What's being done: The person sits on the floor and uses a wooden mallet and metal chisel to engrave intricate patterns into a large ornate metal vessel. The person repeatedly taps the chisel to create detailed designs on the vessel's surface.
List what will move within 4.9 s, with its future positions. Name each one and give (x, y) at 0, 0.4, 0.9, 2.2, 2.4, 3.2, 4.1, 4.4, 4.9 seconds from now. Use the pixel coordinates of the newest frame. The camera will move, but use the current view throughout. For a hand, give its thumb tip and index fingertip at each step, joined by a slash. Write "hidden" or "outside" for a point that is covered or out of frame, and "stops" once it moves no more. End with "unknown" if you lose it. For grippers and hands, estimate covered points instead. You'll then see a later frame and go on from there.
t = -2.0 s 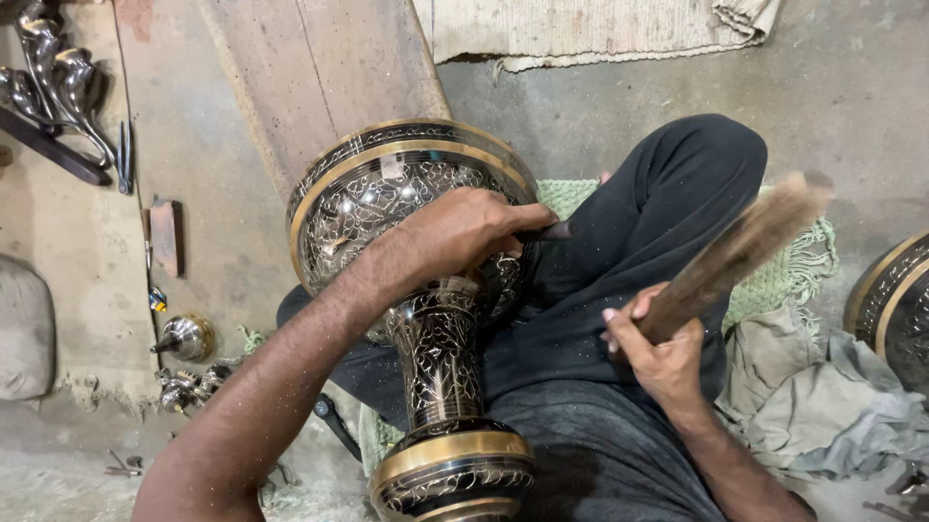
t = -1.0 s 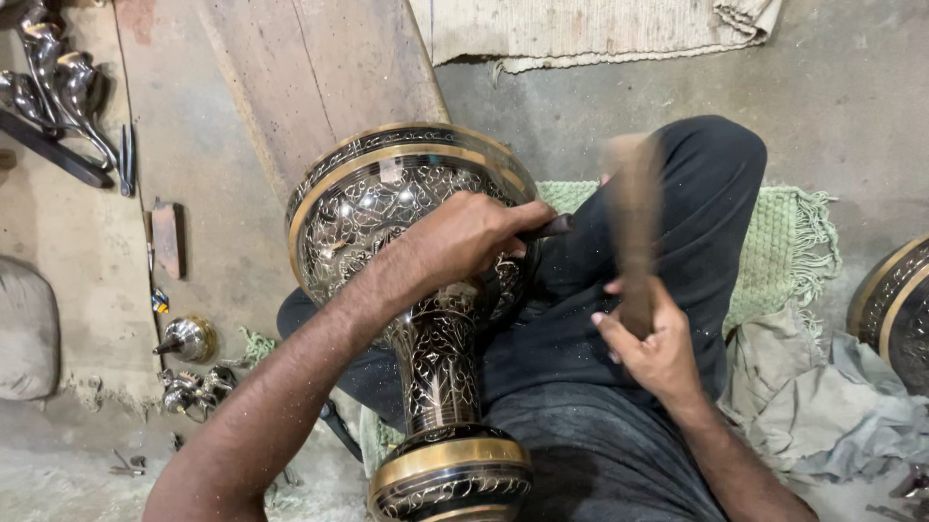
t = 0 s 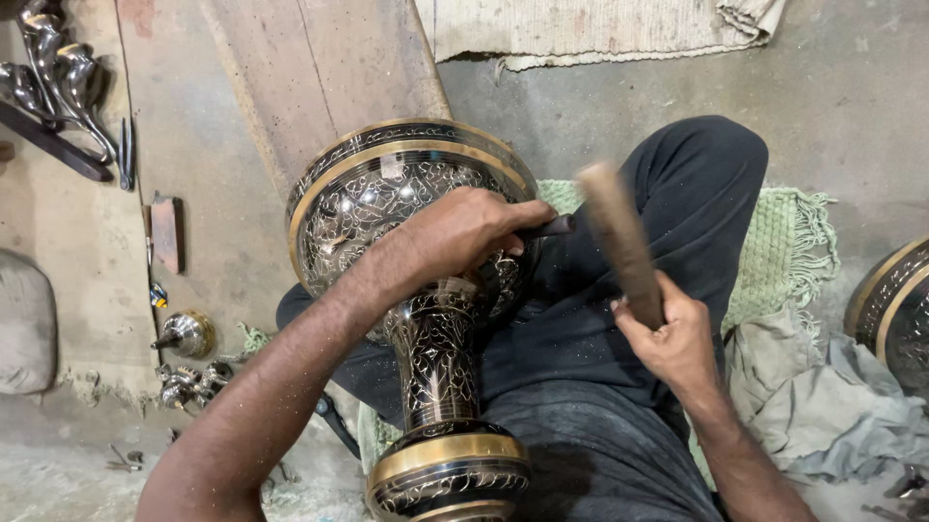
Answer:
large engraved black and brass vase: (424, 297) (424, 297) (424, 297) (424, 297) (424, 297) (424, 297) (402, 342) (378, 352) (401, 337)
wooden mallet stick: (621, 244) (616, 254) (685, 237) (698, 229) (707, 231) (620, 247) outside outside outside
metal chisel: (541, 228) (544, 228) (541, 229) (544, 223) (542, 221) (546, 220) (368, 470) (305, 496) (154, 454)
left hand: (522, 244)/(559, 213) (521, 244)/(557, 213) (522, 243)/(558, 214) (525, 238)/(559, 207) (525, 238)/(555, 206) (527, 229)/(558, 204) outside/(372, 467) (315, 517)/(322, 461) (155, 469)/(190, 430)
right hand: (614, 308)/(629, 305) (615, 309)/(626, 301) (616, 311)/(633, 301) (619, 312)/(630, 296) (622, 306)/(638, 295) (614, 306)/(626, 290) outside outside outside

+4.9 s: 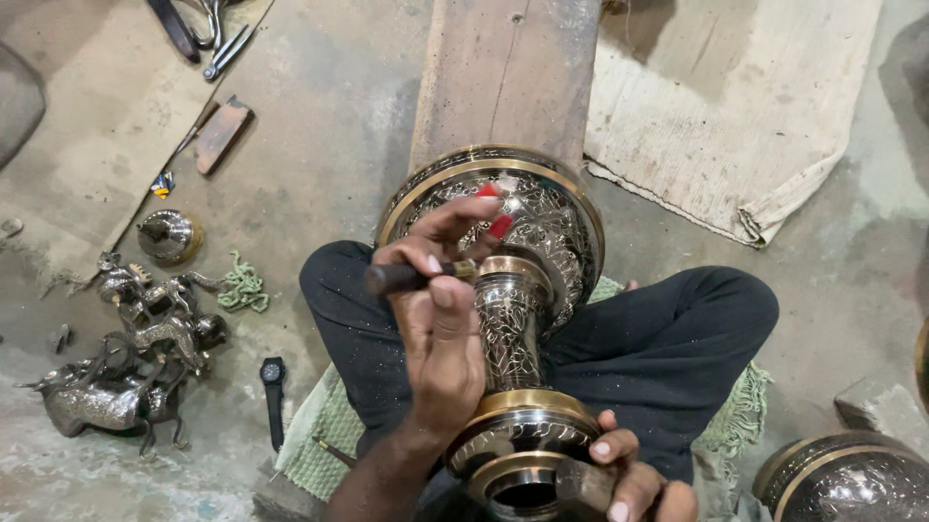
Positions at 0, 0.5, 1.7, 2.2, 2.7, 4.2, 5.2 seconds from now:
large engraved black and brass vase: (505, 307) (508, 276) stops
wooden mallet stick: (598, 490) (732, 448) (530, 172) (491, 167) (470, 189) (447, 206) (422, 195)
metal chisel: (418, 276) (342, 298) (434, 239) (434, 243) (439, 252) hidden (435, 243)
left hand: (442, 283)/(442, 273) (357, 291)/(347, 274) (452, 242)/(432, 220) (454, 247)/(433, 222) (454, 251)/(437, 235) (457, 255)/(441, 239) (445, 241)/(437, 233)
right hand: outside/(684, 492) (751, 487)/(720, 451) (582, 159)/(607, 144) (531, 140)/(546, 126) (526, 139)/(538, 136) (501, 160)/(507, 147) (492, 163)/(482, 148)

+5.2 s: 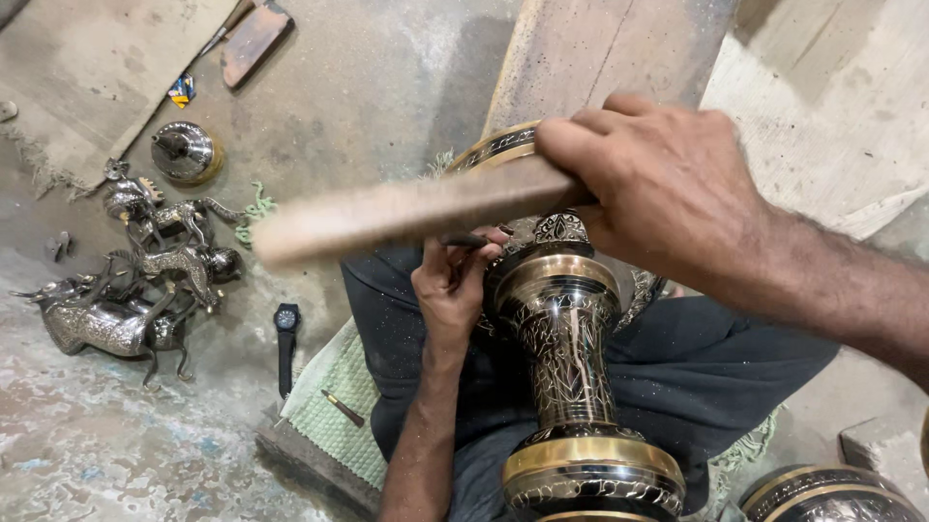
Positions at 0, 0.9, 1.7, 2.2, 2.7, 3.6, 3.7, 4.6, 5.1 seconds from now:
wooden mallet stick: (486, 196) (516, 202) (515, 213) (599, 160) (515, 189) (578, 186) (479, 188) (600, 155) (471, 176)
left hand: (485, 240)/(478, 230) (485, 249)/(455, 216) (485, 247)/(475, 226) (491, 244)/(473, 217) (489, 243)/(477, 226) (490, 245)/(481, 223) (491, 247)/(477, 223) (484, 238)/(468, 215) (487, 244)/(473, 225)
right hand: (580, 177)/(575, 157) (595, 166)/(600, 160) (579, 171)/(601, 161) (642, 156)/(633, 130) (570, 158)/(583, 155) (603, 156)/(620, 145) (594, 184)/(584, 154) (643, 155)/(633, 134) (563, 156)/(556, 131)

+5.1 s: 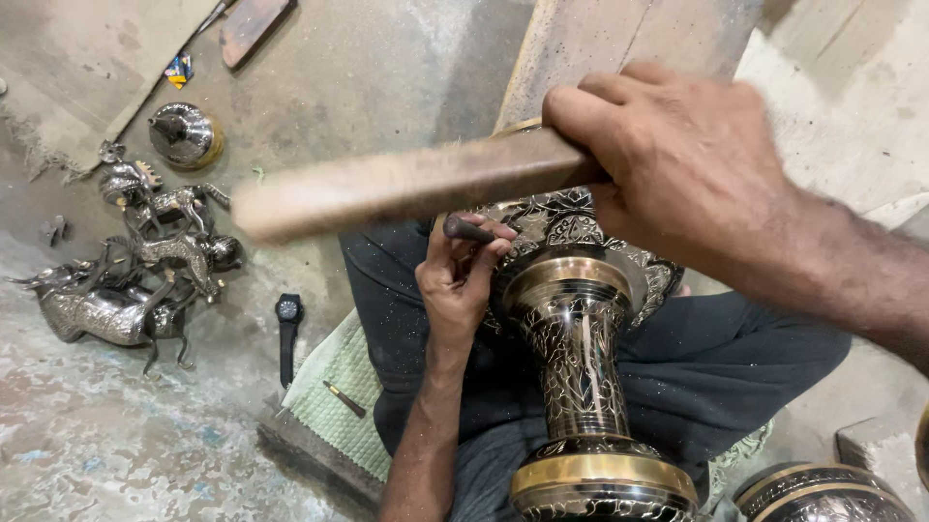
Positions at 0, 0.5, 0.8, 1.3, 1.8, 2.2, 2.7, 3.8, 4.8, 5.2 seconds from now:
wooden mallet stick: (486, 171) (567, 182) (482, 179) (587, 187) (592, 158) (573, 170) (568, 151) (731, 208) (732, 186) (751, 187)
metal chisel: (475, 231) (488, 236) (474, 233) (485, 237) (478, 231) (479, 228) (483, 233) (586, 197) (592, 206) (595, 207)
left hand: (497, 241)/(482, 220) (500, 241)/(492, 220) (499, 244)/(488, 223) (496, 238)/(474, 208) (498, 237)/(483, 218) (495, 237)/(485, 218) (499, 243)/(484, 217) (580, 223)/(593, 176) (588, 229)/(596, 200) (590, 232)/(600, 204)
right hand: (586, 153)/(582, 126) (609, 158)/(624, 148) (597, 166)/(597, 138) (619, 166)/(639, 155) (627, 143)/(646, 132) (597, 159)/(610, 136) (631, 140)/(637, 119) (793, 271)/(809, 244) (796, 253)/(803, 232) (802, 250)/(816, 234)

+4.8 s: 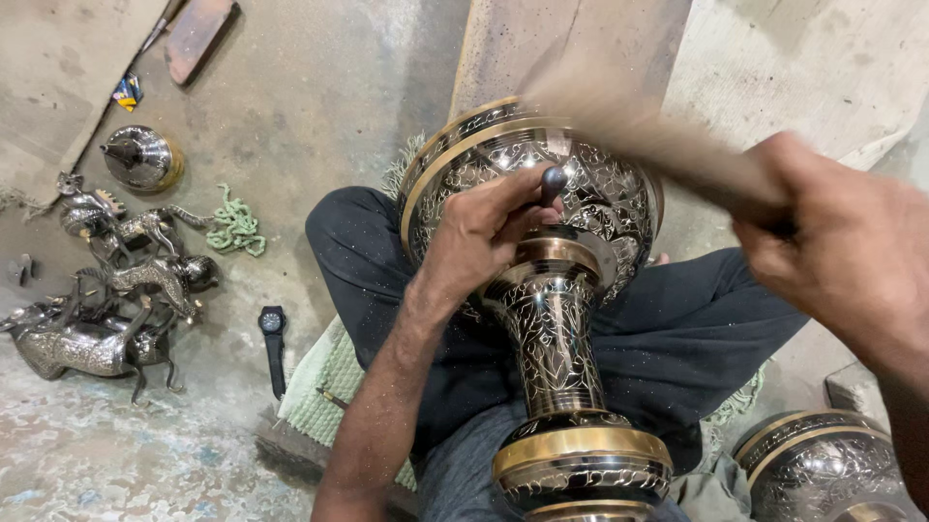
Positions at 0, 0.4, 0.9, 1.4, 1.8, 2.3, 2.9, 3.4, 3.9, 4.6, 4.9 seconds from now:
wooden mallet stick: (690, 152) (708, 152) (696, 186) (698, 196) (685, 167) (672, 164) (671, 159) (714, 123) (669, 177) (674, 178) (662, 170)
left hand: (550, 211)/(555, 181) (553, 214)/(558, 185) (552, 215)/(565, 181) (549, 214)/(562, 183) (549, 208)/(553, 160) (545, 204)/(553, 172) (550, 212)/(555, 180) (549, 215)/(556, 187) (549, 216)/(557, 178) (552, 213)/(557, 166) (547, 215)/(555, 169)
right hand: (758, 215)/(763, 192) (763, 211)/(776, 194) (789, 213)/(779, 193) (795, 215)/(783, 188) (772, 199)/(778, 185) (769, 188)/(761, 160) (752, 180)/(753, 160) (750, 188)/(752, 165) (778, 205)/(765, 177) (719, 245)/(761, 209) (727, 219)/(748, 203)

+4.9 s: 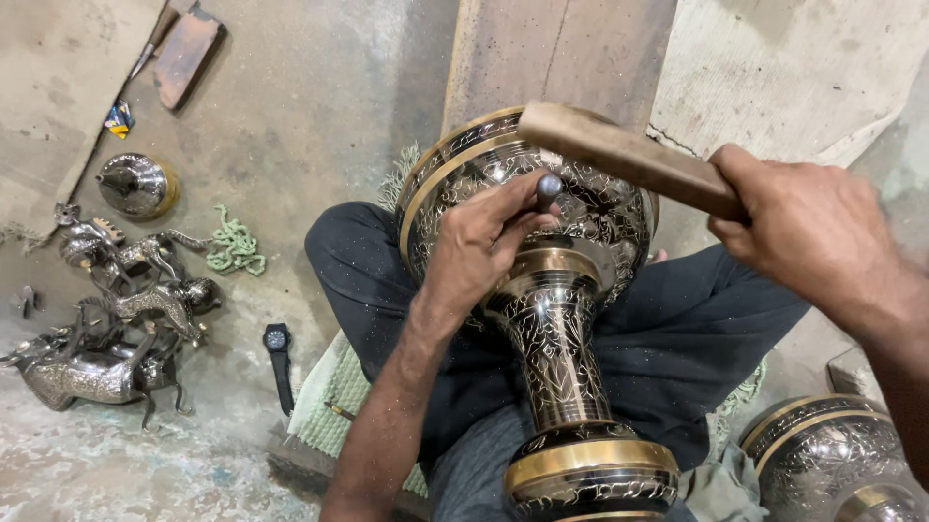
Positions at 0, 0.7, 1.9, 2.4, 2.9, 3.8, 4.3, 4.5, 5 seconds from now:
wooden mallet stick: (653, 165) (661, 150) (703, 160) (720, 160) (834, 238) (682, 207) (665, 187) (662, 186) (670, 147)
metal chisel: (547, 194) (548, 193) (548, 196) (397, 187) (339, 234) (553, 199) (549, 209) (547, 210) (544, 198)
left hand: (541, 218)/(547, 171) (544, 214)/(549, 190) (546, 224)/(554, 187) (430, 203)/(411, 178) (372, 245)/(349, 223) (555, 222)/(560, 172) (543, 216)/(555, 186) stops
right hand: (719, 211)/(740, 195) (731, 205)/(738, 179) (751, 190)/(753, 170) (776, 209)/(783, 189) (717, 289)/(734, 284) (748, 258)/(758, 240) (762, 206)/(758, 185) (753, 204)/(758, 178) (741, 204)/(748, 184)

